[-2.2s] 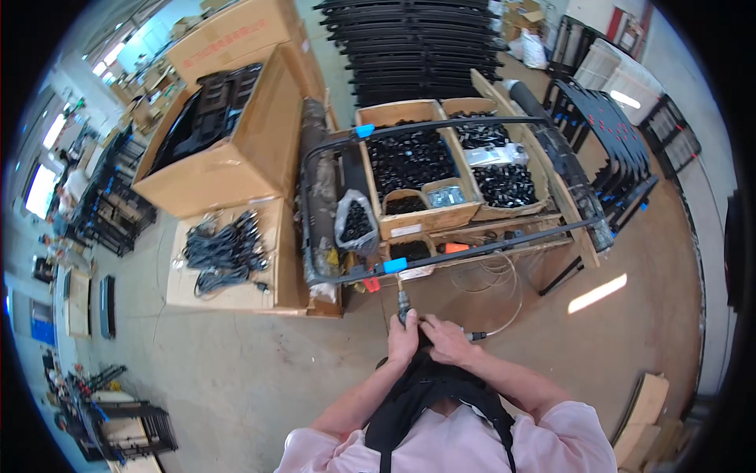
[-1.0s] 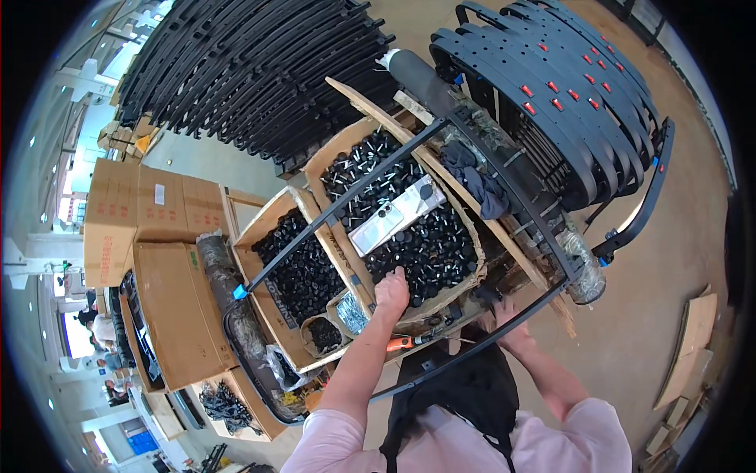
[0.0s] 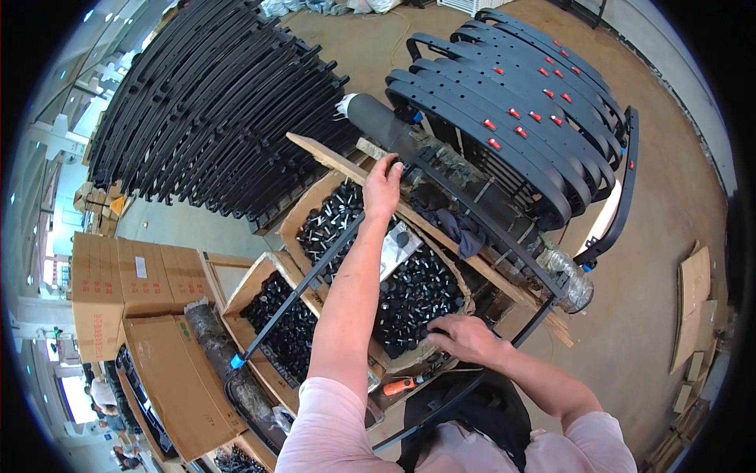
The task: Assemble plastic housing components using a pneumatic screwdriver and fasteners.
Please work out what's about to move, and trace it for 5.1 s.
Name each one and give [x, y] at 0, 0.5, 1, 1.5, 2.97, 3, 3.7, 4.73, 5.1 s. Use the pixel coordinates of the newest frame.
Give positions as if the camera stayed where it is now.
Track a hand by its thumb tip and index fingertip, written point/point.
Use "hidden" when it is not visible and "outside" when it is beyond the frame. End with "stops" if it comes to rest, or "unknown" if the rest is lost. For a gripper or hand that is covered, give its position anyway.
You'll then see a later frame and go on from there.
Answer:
black threaded foot knob: [435, 331] [506, 333] [561, 304] [557, 306] [559, 306] [559, 306] [560, 305] [556, 301] hidden
left hand: [400, 166]/[395, 158] [403, 170]/[408, 156] [403, 167]/[404, 155] [407, 163]/[408, 150] [413, 164]/[407, 154] [413, 164]/[406, 154] [413, 163]/[407, 154] [417, 170]/[403, 153] [417, 164]/[406, 158]
right hand: [434, 340]/[435, 329] [501, 335]/[494, 322] [558, 316]/[562, 299] [558, 316]/[559, 302] [554, 307]/[568, 298] [553, 308]/[568, 298] [559, 327]/[577, 314] [553, 306]/[571, 305] [517, 267]/[539, 265]

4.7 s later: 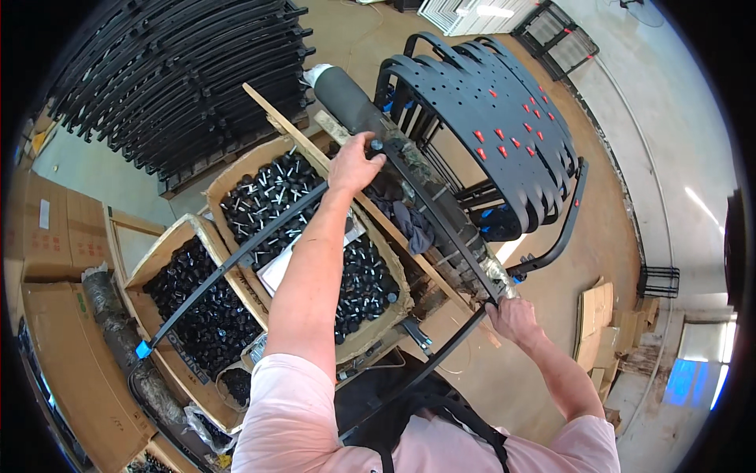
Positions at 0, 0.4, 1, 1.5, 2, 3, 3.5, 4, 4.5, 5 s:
black long-bolt knob: hidden hidden hidden hidden hidden hidden hidden hidden [278, 305] [289, 373]
black long-bolt knob: hidden hidden hidden hidden hidden hidden hidden hidden [300, 291] [226, 250]
left hand: [382, 157]/[370, 137] [386, 152]/[373, 143] [380, 156]/[371, 144] [380, 156]/[372, 143] [365, 188]/[345, 159] [335, 307]/[329, 302] [284, 221]/[282, 217] [282, 216]/[276, 214] [271, 308]/[282, 294] [296, 377]/[290, 363]
right hand: [488, 310]/[503, 310] [465, 269]/[483, 271] [377, 148]/[391, 143] [379, 148]/[394, 141] [367, 147]/[390, 139] [395, 145]/[396, 137] [372, 139]/[396, 142] [372, 141]/[395, 144] [305, 298]/[298, 280] [236, 261]/[223, 247]

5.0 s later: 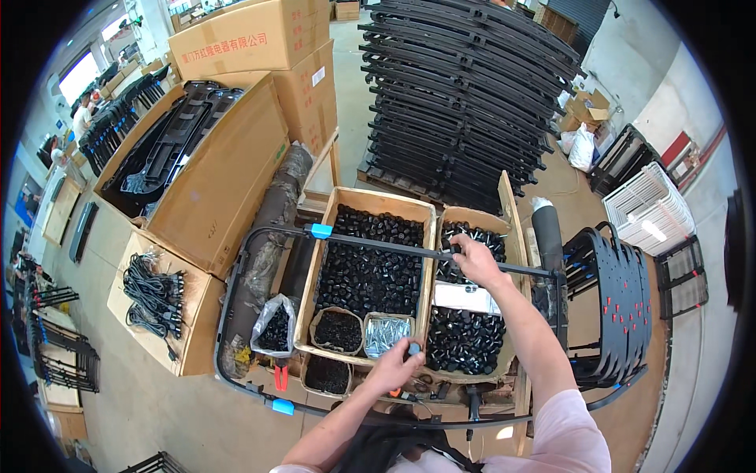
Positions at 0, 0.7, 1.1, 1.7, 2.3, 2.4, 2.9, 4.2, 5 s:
black long-bolt knob: [413, 349] [390, 388] [394, 413] [417, 430] [420, 424] stops
black long-bolt knob: [456, 247] [442, 241] [442, 243] [437, 238] [440, 244] [437, 243] [440, 250] [436, 245] [441, 249]
left hand: [420, 354]/[418, 344] [394, 394]/[400, 379] [397, 423]/[398, 405] [414, 439]/[425, 427] [415, 428]/[426, 419] [418, 425]/[427, 417] [429, 427]/[429, 421] [427, 429]/[433, 418] [421, 429]/[432, 419]
right hand: [457, 258]/[455, 244] [436, 240]/[447, 240] [437, 240]/[450, 242] [437, 241]/[440, 236] [433, 241]/[447, 240] [433, 239]/[446, 238] [451, 257]/[453, 247] [443, 248]/[445, 242] [452, 251]/[452, 246]

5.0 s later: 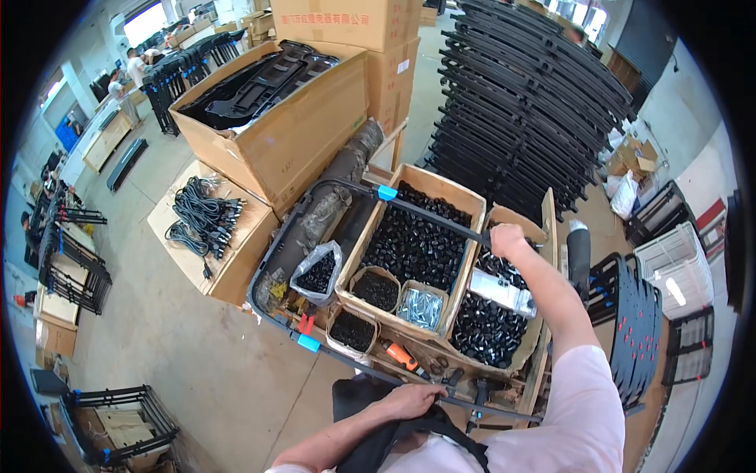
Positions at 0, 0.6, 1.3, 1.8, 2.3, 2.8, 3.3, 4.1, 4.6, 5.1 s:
black long-bolt knob: [438, 394] [431, 391] [437, 392] [441, 393] [457, 398] [454, 391] [454, 392] [451, 391] hidden hidden
black power cord: hidden hidden hidden [179, 233] [160, 212] [230, 256] [350, 357] [358, 353] [356, 349] [333, 339]
left hand: [434, 399]/[445, 393] [433, 400]/[438, 384] [379, 362]/[381, 333] [193, 234]/[191, 246] [173, 214]/[176, 218] [230, 277]/[242, 267] [341, 367]/[343, 350] [345, 364]/[340, 354] [343, 361]/[341, 353] [330, 354]/[331, 358]
right hand: [495, 241]/[495, 237] [487, 241]/[491, 232] [456, 316]/[456, 304] [434, 390]/[455, 399] [452, 410]/[468, 399] [453, 402]/[463, 399] [452, 407]/[459, 406] [449, 406]/[455, 406] [436, 395]/[457, 388] [347, 313]/[342, 312]

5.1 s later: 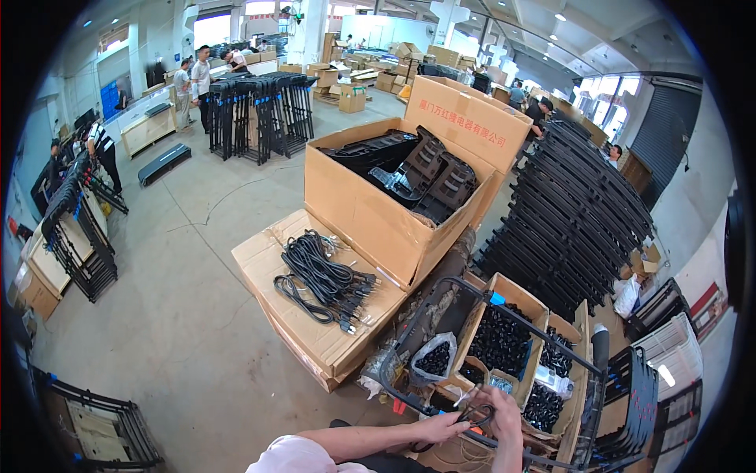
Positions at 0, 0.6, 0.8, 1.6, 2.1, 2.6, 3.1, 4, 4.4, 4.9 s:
black power cord: [472, 413] [466, 409] [471, 419] [456, 439] [475, 458] [414, 465] [388, 424] [390, 419] stops
left hand: [470, 424]/[462, 428] [451, 426]/[444, 435] [452, 432]/[442, 443] [404, 451]/[399, 446] [476, 425]/[479, 421] [407, 437]/[413, 441] [390, 404]/[395, 410] [391, 404]/[396, 411] [364, 416]/[364, 413] [377, 433]/[378, 434]
right hand: [495, 391]/[480, 391] [506, 364]/[495, 363] [524, 366]/[515, 366] [545, 376]/[533, 377] [486, 454]/[473, 454] [421, 469]/[420, 463] [392, 436]/[392, 431] [393, 432]/[392, 431] [388, 416]/[385, 416] [397, 412]/[398, 416]

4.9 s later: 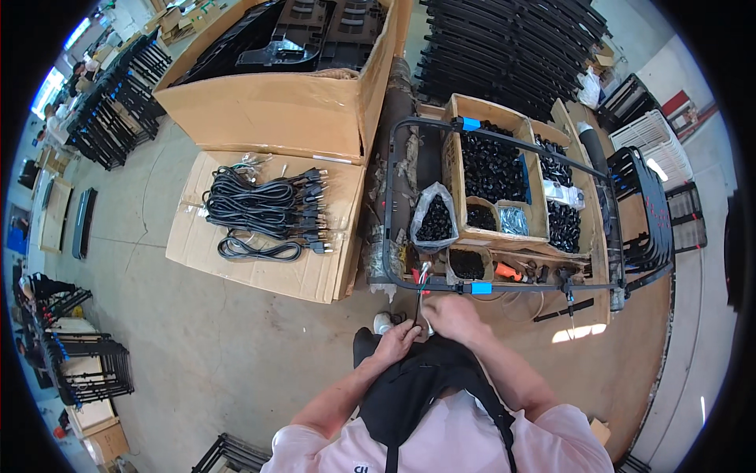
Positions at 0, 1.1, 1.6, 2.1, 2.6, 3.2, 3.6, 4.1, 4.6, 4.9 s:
black power cord: [418, 307] [412, 288] [410, 270] [404, 265] [410, 261] [411, 260] [414, 259] [416, 266] [419, 264] [424, 262]
small black cord clip: hidden hidden hidden hidden hidden [434, 210] [458, 236] [428, 306] [418, 299] hidden
left hand: [418, 331]/[419, 329] [407, 324]/[409, 329] [411, 303]/[414, 305] [412, 299]/[415, 303] [415, 296]/[419, 299] [417, 293]/[423, 296] [418, 292]/[424, 295] [417, 295]/[419, 299] [415, 298]/[418, 301] [411, 303]/[410, 297]
right hand: [427, 305]/[430, 305] [417, 206]/[412, 216] [402, 233]/[409, 243] [393, 230]/[399, 234] [437, 219]/[433, 215] [438, 217]/[436, 211] [458, 238]/[456, 235] [436, 303]/[431, 304] [424, 298]/[421, 298] [414, 306]/[405, 297]

